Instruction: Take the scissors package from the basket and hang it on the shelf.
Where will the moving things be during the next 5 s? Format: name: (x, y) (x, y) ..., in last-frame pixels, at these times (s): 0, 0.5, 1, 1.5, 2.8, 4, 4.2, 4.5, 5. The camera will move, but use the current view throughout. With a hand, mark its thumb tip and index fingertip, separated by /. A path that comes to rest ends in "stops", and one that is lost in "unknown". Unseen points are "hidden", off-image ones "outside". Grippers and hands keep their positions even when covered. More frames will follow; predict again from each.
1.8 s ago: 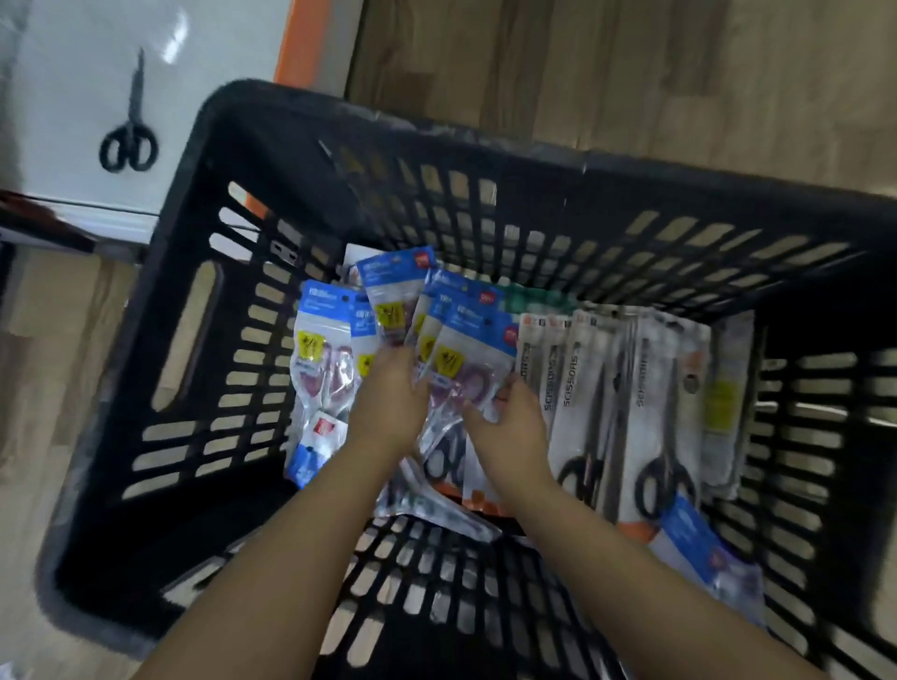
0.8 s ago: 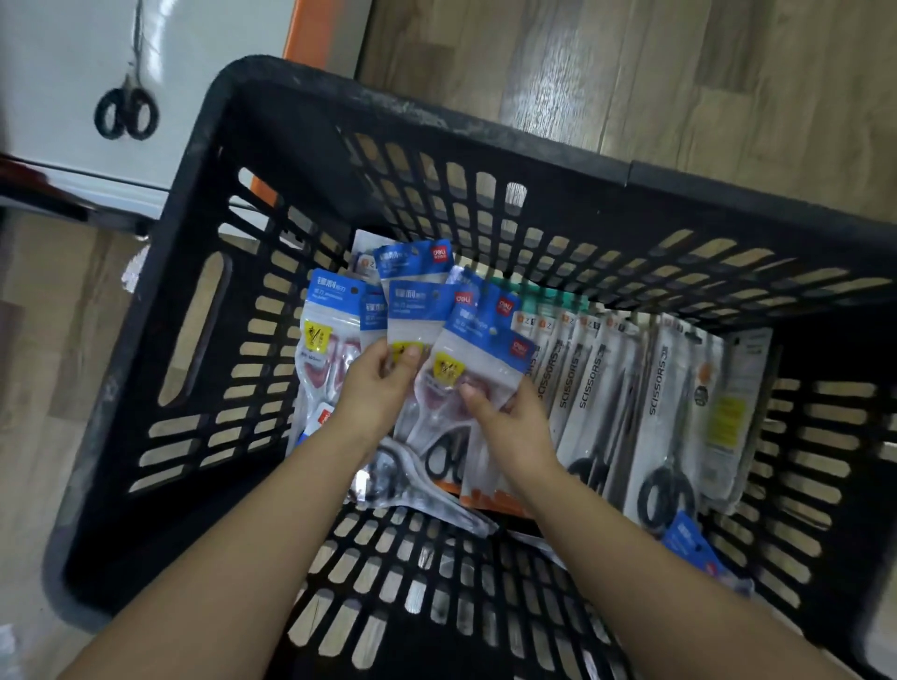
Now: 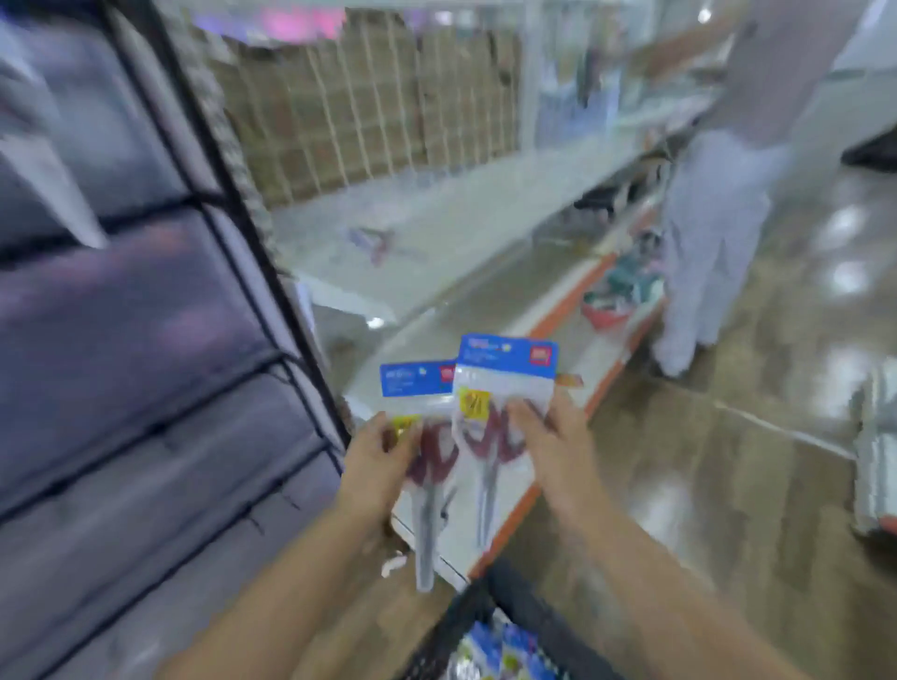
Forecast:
red scissors pack with blue header: (498, 416) hidden outside outside outside outside stops
red scissors pack with blue header: (428, 449) hidden outside outside outside outside outside outside outside
left hand: (417, 425)/(416, 445) outside outside outside outside outside outside outside outside
right hand: (511, 407)/(506, 404) outside outside outside outside outside outside outside outside

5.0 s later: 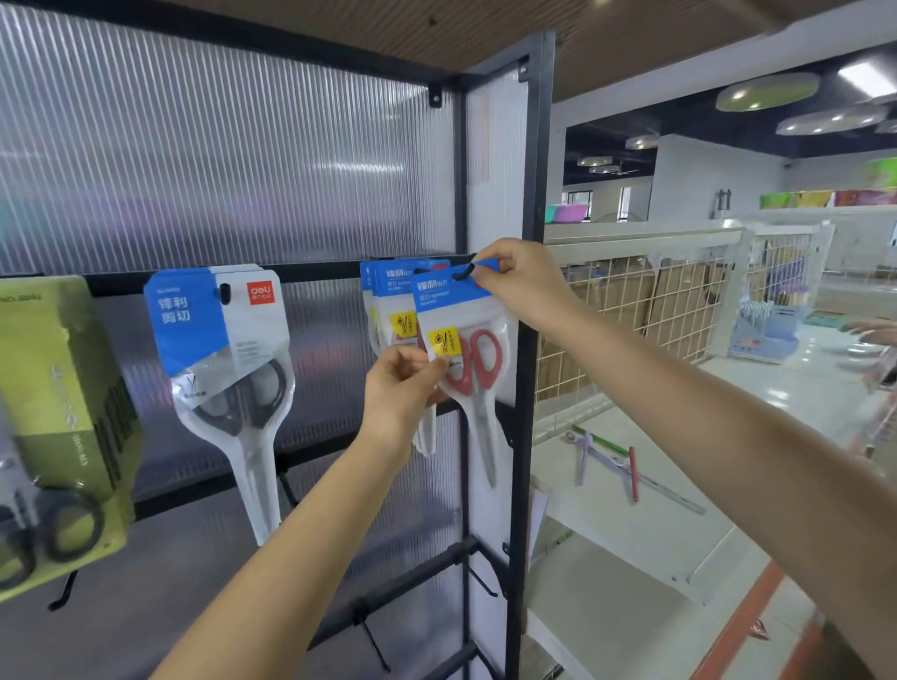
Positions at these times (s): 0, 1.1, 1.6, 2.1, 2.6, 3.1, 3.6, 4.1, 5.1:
red scissors pack with blue header: (468, 355) (419, 340) (427, 347) stops
left hand: (446, 358)/(433, 361) (405, 338)/(372, 332) (771, 599)/(707, 553) outside outside outside outside outside outside
right hand: (470, 267)/(468, 264) (485, 338)/(481, 279) (795, 592)/(785, 533) outside outside outside outside outside outside

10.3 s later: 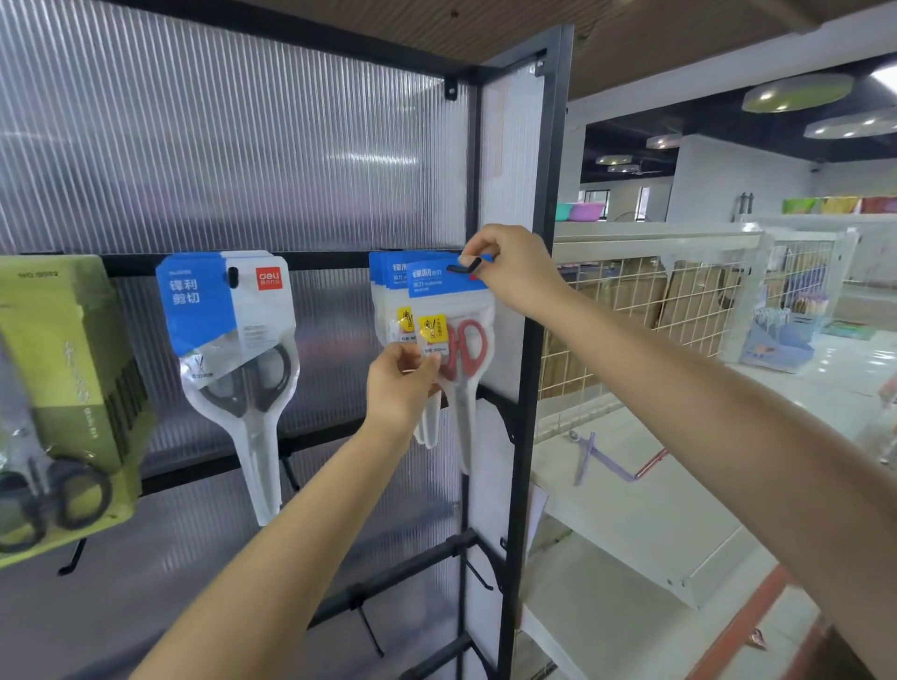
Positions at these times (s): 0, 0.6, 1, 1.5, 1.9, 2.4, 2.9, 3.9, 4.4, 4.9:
red scissors pack with blue header: (453, 342) (428, 332) (428, 332) hidden hidden hidden hidden hidden hidden hidden
left hand: (434, 355)/(430, 355) (400, 346)/(389, 350) (530, 444)/(522, 463) outside outside outside outside outside outside outside
right hand: (466, 258)/(460, 257) (491, 297)/(482, 256) (640, 426)/(629, 382) outside outside outside outside outside outside outside

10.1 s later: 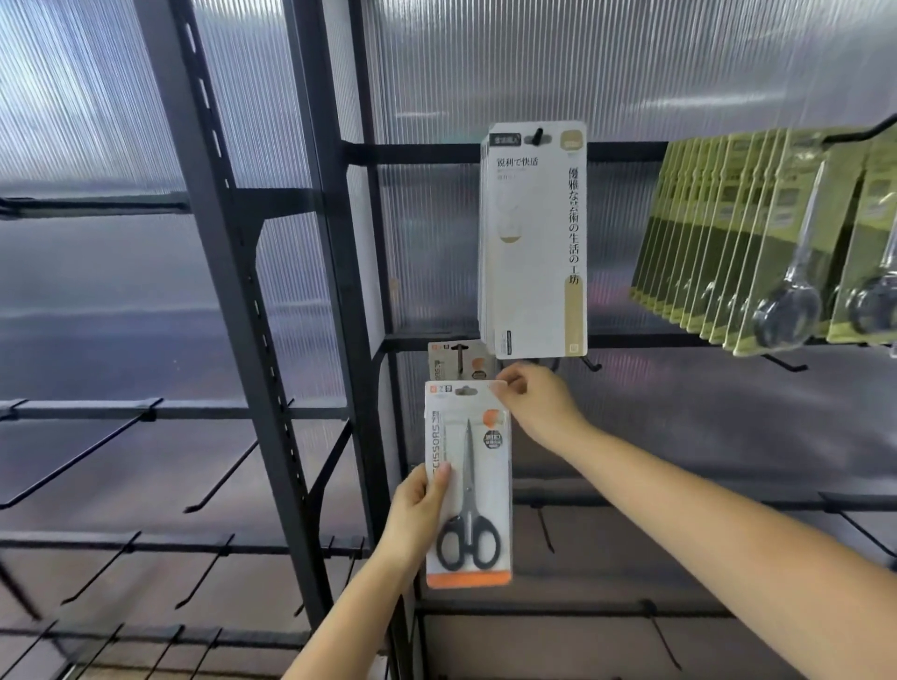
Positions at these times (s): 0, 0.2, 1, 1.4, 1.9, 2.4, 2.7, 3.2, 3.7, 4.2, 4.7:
black scissors on white and orange card: (468, 484) (465, 471) (454, 441) (457, 443) (457, 445) (457, 429) (460, 413) (460, 398) (460, 398) hidden hidden
left hand: (448, 463)/(461, 471) (447, 449)/(457, 461) (434, 426)/(437, 444) (439, 432)/(443, 449) (438, 426)/(439, 449) (436, 408)/(435, 422) (441, 399)/(441, 411) (460, 428)/(448, 421) (726, 559)/(698, 559) outside outside
right hand: (493, 379)/(491, 382) (493, 371)/(492, 379) (490, 371)/(494, 374) (475, 369)/(494, 378) (480, 365)/(495, 385) (483, 384)/(490, 366) (494, 395)/(488, 367) (503, 442)/(503, 399) (771, 587)/(765, 530) unknown

